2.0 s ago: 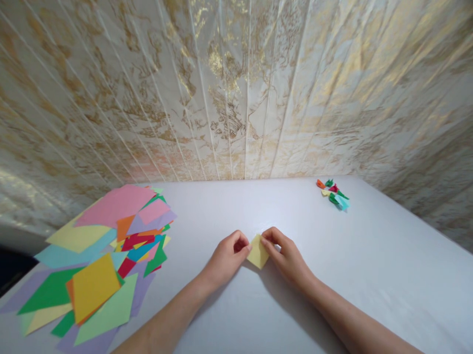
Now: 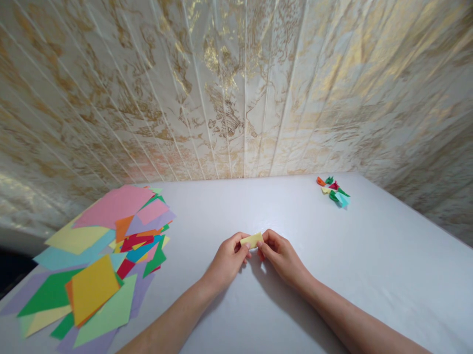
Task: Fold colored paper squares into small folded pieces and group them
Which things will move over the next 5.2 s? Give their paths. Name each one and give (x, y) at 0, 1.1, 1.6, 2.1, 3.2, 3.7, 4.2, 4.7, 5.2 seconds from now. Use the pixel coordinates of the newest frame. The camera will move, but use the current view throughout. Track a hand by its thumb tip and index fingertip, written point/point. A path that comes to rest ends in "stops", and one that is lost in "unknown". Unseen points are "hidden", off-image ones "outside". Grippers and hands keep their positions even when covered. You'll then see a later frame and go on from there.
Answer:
small pale yellow paper square: (252, 241) (252, 241) (259, 234) (255, 239) (253, 243) (253, 241) (249, 244) stops
left hand: (253, 243)/(256, 244) (257, 245)/(252, 246) (253, 244)/(246, 249) (255, 245)/(248, 251) (252, 250)/(247, 256) (252, 242)/(254, 247) (241, 248)/(242, 249) (242, 251)/(242, 251) (244, 250)/(243, 251)
right hand: (257, 241)/(262, 249) (257, 239)/(262, 247) (264, 232)/(270, 240) (255, 246)/(257, 246) (259, 247)/(250, 243) (263, 246)/(255, 250) (261, 251)/(256, 257) (257, 245)/(256, 251) (257, 245)/(257, 250)

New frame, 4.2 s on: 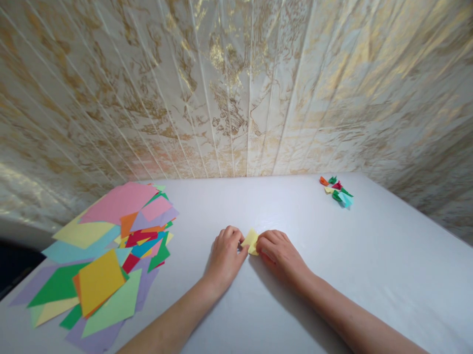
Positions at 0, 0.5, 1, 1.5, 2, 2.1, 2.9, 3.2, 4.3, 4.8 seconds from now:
left hand: (243, 245)/(245, 247) (244, 248)/(245, 249) (246, 248)/(245, 249) (246, 249)/(246, 245) (245, 249)/(246, 243) (245, 248)/(246, 243) (243, 246)/(246, 243) (243, 244)/(245, 246) (240, 243)/(247, 247) (241, 256)/(251, 259)
right hand: (263, 249)/(259, 255) (259, 243)/(259, 248) (259, 243)/(259, 248) (260, 241)/(258, 246) (262, 254)/(254, 253) (264, 254)/(257, 255) (255, 259)/(250, 259) (264, 250)/(256, 248) (260, 254)/(250, 251) (262, 257)/(257, 259)

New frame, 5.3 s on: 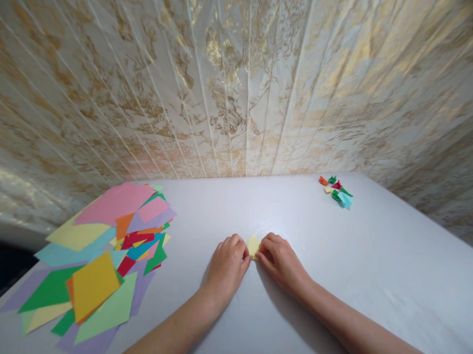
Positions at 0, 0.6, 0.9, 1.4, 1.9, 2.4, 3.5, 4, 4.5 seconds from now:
small pale yellow paper square: (253, 247) (252, 247) (252, 248) (252, 247) (256, 247) (257, 249) (255, 254) (254, 259) (258, 261)
left hand: (247, 256)/(248, 259) (243, 255)/(247, 258) (243, 260)/(248, 260) (244, 278)/(251, 265) (244, 275)/(252, 266) (247, 272)/(251, 267) (252, 249)/(257, 244) (255, 260)/(252, 255) (250, 259)/(254, 262)
right hand: (261, 253)/(262, 259) (262, 250)/(261, 257) (261, 250)/(260, 256) (263, 252)/(259, 255) (270, 272)/(256, 261) (275, 254)/(265, 253) (266, 252)/(258, 251) (265, 253)/(260, 256) (272, 259)/(264, 262)

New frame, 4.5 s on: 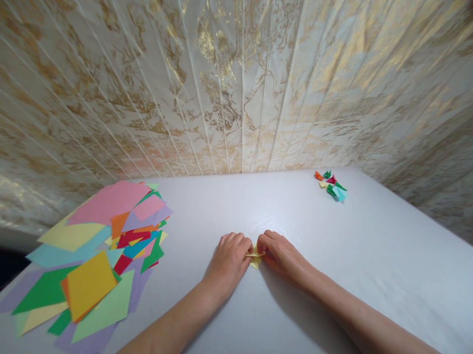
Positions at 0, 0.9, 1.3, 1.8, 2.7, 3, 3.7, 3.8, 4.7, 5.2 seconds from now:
left hand: (247, 254)/(250, 257) (250, 275)/(257, 265) (261, 296)/(261, 266) (266, 299)/(263, 266) (260, 290)/(257, 274) (246, 263)/(243, 266) (246, 257)/(244, 252) (246, 258)/(246, 249) (246, 250)/(250, 257) (248, 251)/(248, 256)
right hand: (268, 253)/(260, 256) (272, 250)/(265, 259) (270, 250)/(264, 254) (272, 256)/(262, 261) (275, 258)/(267, 260) (275, 259)/(267, 259) (266, 257)/(257, 242) (264, 256)/(253, 241) (269, 251)/(262, 255) (268, 249)/(265, 254)

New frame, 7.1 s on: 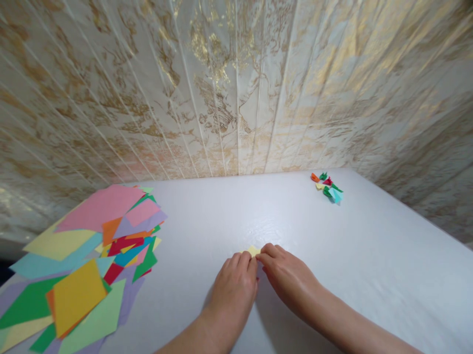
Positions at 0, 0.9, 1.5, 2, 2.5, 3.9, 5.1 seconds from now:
small pale yellow paper square: (253, 252) (254, 253) (255, 251) (246, 235) (250, 235) (250, 243) (250, 248)
left hand: (251, 278)/(257, 271) (241, 270)/(244, 265) (246, 257)/(250, 255) (240, 234)/(238, 238) (245, 237)/(240, 233) (249, 242)/(250, 244) (245, 245)/(244, 245)
right hand: (271, 266)/(261, 272) (272, 265)/(270, 272) (271, 244)/(263, 246) (257, 244)/(255, 243) (253, 238)/(254, 229) (252, 240)/(253, 241) (252, 245)/(253, 249)

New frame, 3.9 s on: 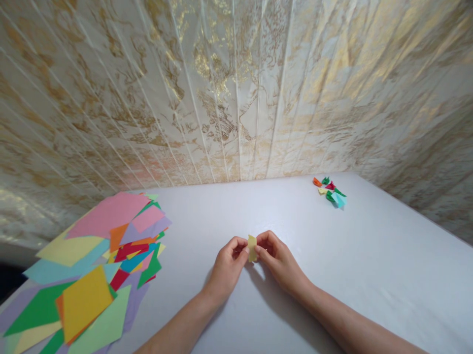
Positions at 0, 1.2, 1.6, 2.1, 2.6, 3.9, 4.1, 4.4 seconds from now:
left hand: (251, 248)/(253, 250) (248, 252)/(246, 251) (250, 252)/(251, 254) (256, 258)/(254, 253) (256, 256)/(254, 253) (247, 257)/(251, 254) (246, 258)/(255, 256) (243, 255)/(249, 255)
right hand: (254, 246)/(256, 248) (255, 252)/(256, 255) (254, 252)/(253, 254) (256, 252)/(255, 253) (257, 250)/(255, 253) (260, 257)/(260, 258) (259, 257)/(260, 257) (260, 255)/(255, 250)

